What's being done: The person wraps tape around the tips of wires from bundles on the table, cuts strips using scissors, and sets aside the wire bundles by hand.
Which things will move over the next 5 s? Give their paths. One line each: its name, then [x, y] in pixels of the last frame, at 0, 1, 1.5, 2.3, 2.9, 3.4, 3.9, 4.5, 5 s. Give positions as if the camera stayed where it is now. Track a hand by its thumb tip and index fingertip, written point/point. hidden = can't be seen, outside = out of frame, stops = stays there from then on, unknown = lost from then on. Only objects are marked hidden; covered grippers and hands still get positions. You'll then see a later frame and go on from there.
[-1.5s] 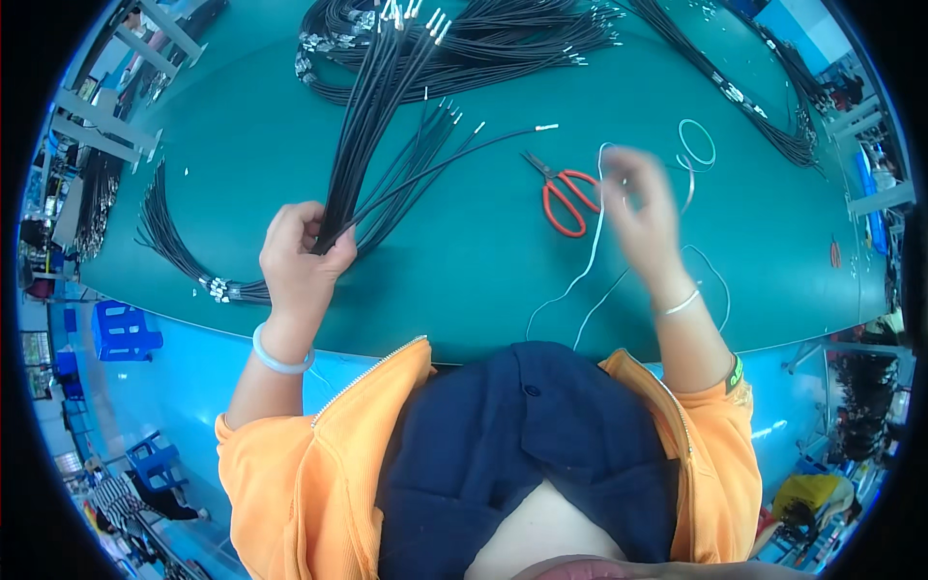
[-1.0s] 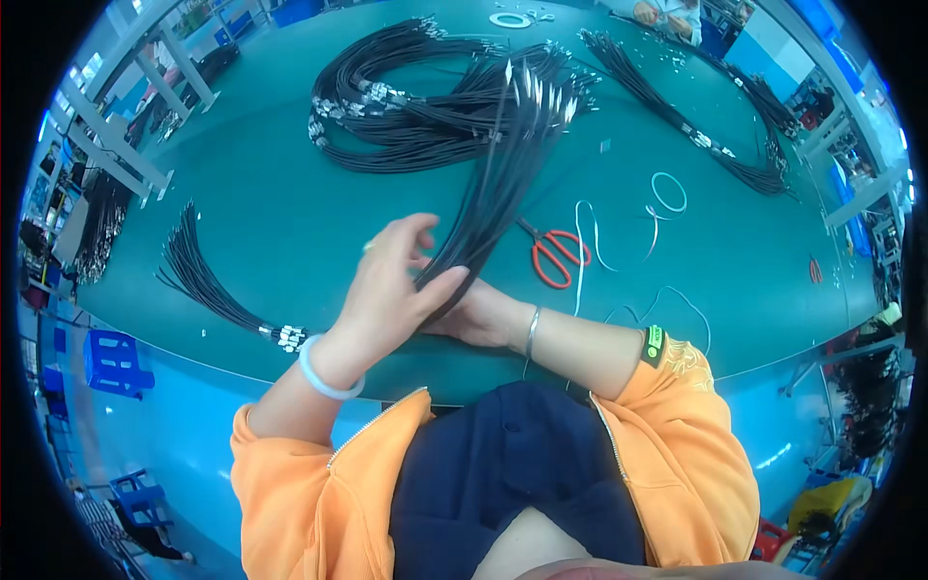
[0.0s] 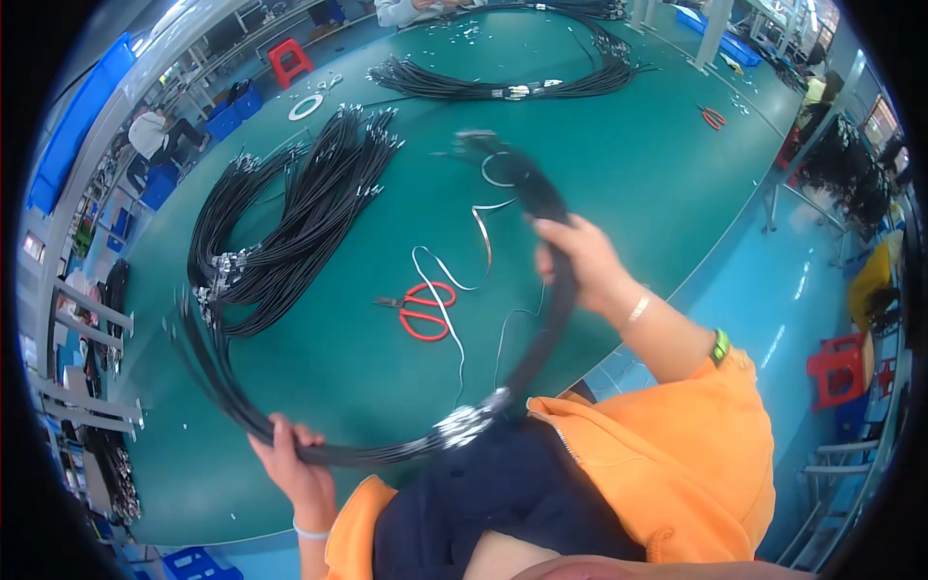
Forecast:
black wire bundle with white labels: [461, 428] [537, 126] stops
black wire bundle with white labels: hidden hidden [260, 270] [306, 474] [298, 476] stops
thin tape roll with unwound strip: [502, 170] [502, 170] [502, 170] [517, 204] [507, 206] [491, 220] [497, 219] [518, 174] [496, 154]
white tape backing strip: [505, 326] [505, 326] [505, 326] [505, 326] [518, 395] [484, 392] [432, 407] [413, 369] [336, 374]
left hand: [275, 423]/[262, 417] [330, 249]/[312, 229] [299, 255]/[283, 250] [316, 470]/[301, 468] [387, 394]/[375, 365] [464, 318]/[475, 318] [336, 324]/[349, 325] [337, 287]/[347, 292] [268, 285]/[277, 286]
right hand: [545, 221]/[534, 220] [611, 197]/[612, 178] [607, 246]/[599, 237] [517, 301]/[506, 296] [562, 229]/[547, 198] [589, 221]/[571, 177] [589, 224]/[574, 194] [437, 274]/[425, 250] [378, 308]/[386, 302]

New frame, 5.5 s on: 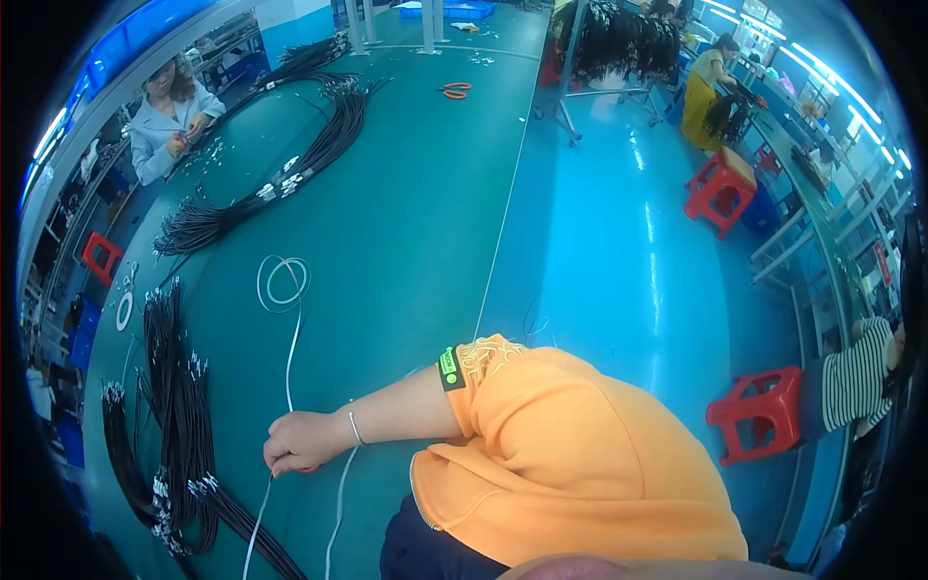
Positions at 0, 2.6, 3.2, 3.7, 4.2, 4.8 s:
thin tape roll with unwound strip: [283, 283] [306, 339] [302, 325] [293, 350] [293, 342] [287, 288]
white tape backing strip: [339, 507] outside outside outside hidden hidden
left hand: outside [341, 528]/[329, 520] [339, 511]/[328, 502] outside/[274, 579] outside [282, 515]/[266, 499]
right hand: [280, 475]/[282, 466] [338, 485]/[344, 483] [343, 488]/[343, 482] [313, 468]/[315, 467] [309, 467]/[311, 465] [300, 493]/[306, 489]

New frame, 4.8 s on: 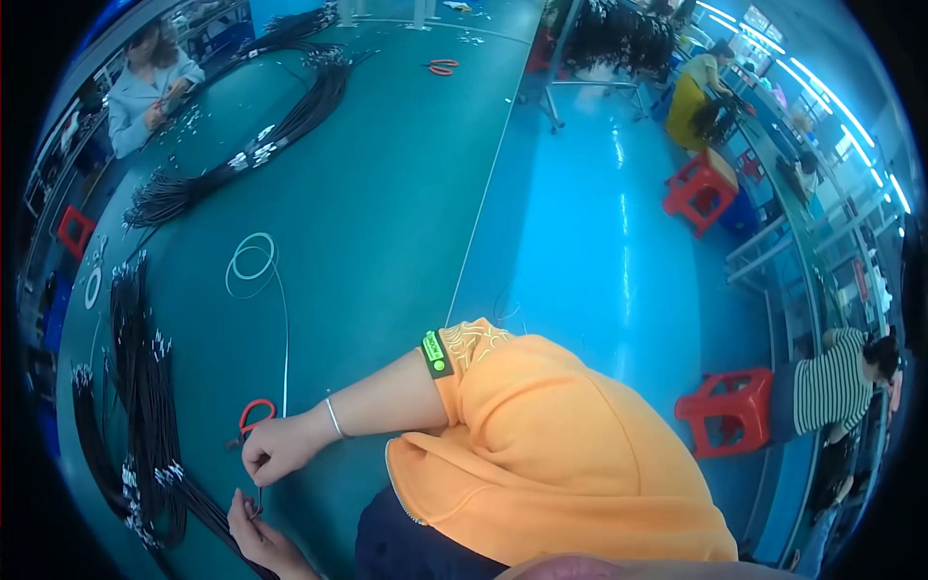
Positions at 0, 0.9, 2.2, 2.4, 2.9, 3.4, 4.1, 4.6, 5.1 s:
black wire bundle with white labels: [225, 528] [225, 528] [225, 528] [225, 528] [225, 528] [225, 528] [198, 505] [200, 503] [229, 503]
thin tape roll with unwound strip: [252, 260] [251, 246] [238, 328] [242, 326] [252, 251] [259, 240] [256, 243] [253, 241] [254, 249]
left hand: [245, 507]/[228, 489] [224, 467]/[220, 467] [297, 491]/[277, 475] [301, 484]/[283, 470] [255, 475]/[250, 471] [241, 468]/[239, 460] [199, 500]/[185, 506] [201, 502]/[190, 501] [236, 515]/[220, 507]
right hand: [262, 484]/[269, 479] [240, 463]/[246, 463] [302, 471]/[289, 476] [307, 466]/[292, 472] [261, 464]/[261, 462] [257, 465]/[260, 457] [257, 467]/[257, 460] stops

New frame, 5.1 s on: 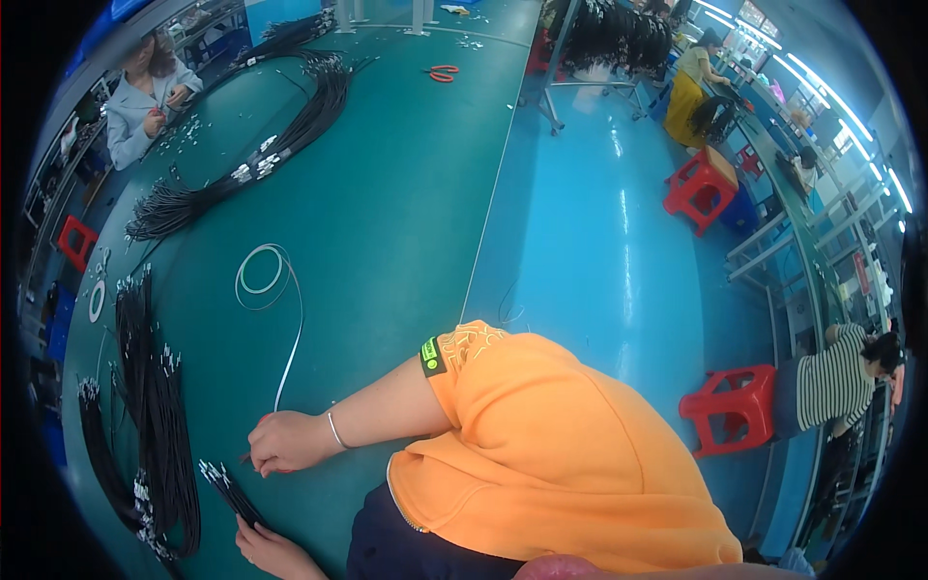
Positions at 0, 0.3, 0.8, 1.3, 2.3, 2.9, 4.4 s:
black wire bundle with white labels: [249, 516] [256, 516] [251, 519] [253, 518] [252, 517] outside outside
thin tape roll with unwound strip: [261, 271] [269, 278] [264, 276] [261, 273] [262, 274] [260, 277] [279, 471]
left hand: [257, 527]/[240, 520] [261, 528]/[245, 520] [260, 531]/[244, 523] [267, 534]/[249, 528] [258, 526]/[241, 519] [247, 492]/[225, 491] [299, 546]/[307, 530]
right hand: [271, 477]/[270, 471] [274, 478]/[274, 471] [276, 491]/[277, 484] [289, 506]/[287, 498] [269, 486]/[267, 477] [269, 458]/[268, 452] [321, 520]/[316, 517]

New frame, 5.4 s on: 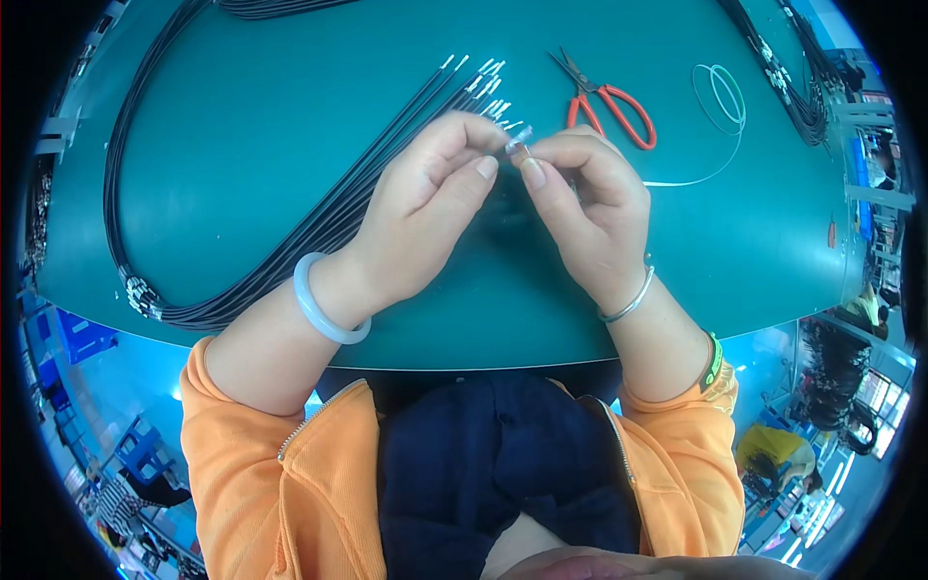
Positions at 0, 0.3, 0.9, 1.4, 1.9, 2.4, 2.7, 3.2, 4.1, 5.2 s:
black wire bundle with white labels: [232, 302] [225, 300] [237, 299] [245, 296] [253, 297] [244, 303] [248, 299] [250, 304] [250, 306] [242, 310]
thin tape roll with unwound strip: [724, 97] [720, 93] [720, 96] [720, 97] [718, 101] [718, 102] [718, 101] [717, 108] stops
left hand: [491, 161]/[507, 172] [490, 153]/[514, 157] [493, 169]/[502, 171] [506, 181]/[511, 163] [505, 189]/[513, 157] [492, 174]/[508, 151] [499, 177]/[501, 140] [494, 178]/[479, 120] [498, 181]/[495, 199] [502, 183]/[500, 238]

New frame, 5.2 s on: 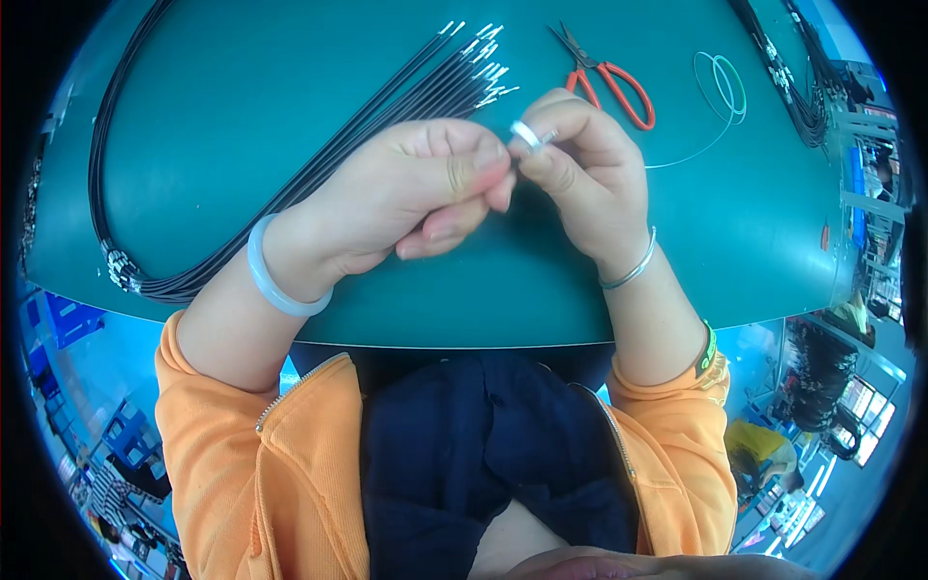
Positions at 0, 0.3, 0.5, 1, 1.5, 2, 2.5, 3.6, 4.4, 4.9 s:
black wire bundle with white labels: [210, 268] [209, 268] [194, 267] [187, 299] [195, 287] [195, 287] [195, 287] [195, 287] [188, 287] [167, 286]
thin tape roll with unwound strip: [725, 86] [727, 86] [735, 79] [755, 106] [760, 96] [757, 93] [758, 97] [755, 96] [752, 105] hidden
left hand: [501, 141]/[495, 200] [524, 250]/[495, 303] [504, 181]/[497, 209] [367, 81]/[372, 59] [470, 121]/[497, 106] [457, 101]/[488, 78] [472, 129]/[499, 112] [494, 144]/[495, 122] [407, 78]/[393, 68] [399, 55]/[393, 39]
right hand: [521, 160]/[526, 137] [520, 270]/[532, 250] [540, 177]/[540, 153] [560, 119]/[548, 89] [508, 158]/[503, 143] [517, 156]/[502, 149] [528, 176]/[521, 162] [509, 162]/[521, 142] [505, 141]/[515, 130] unknown

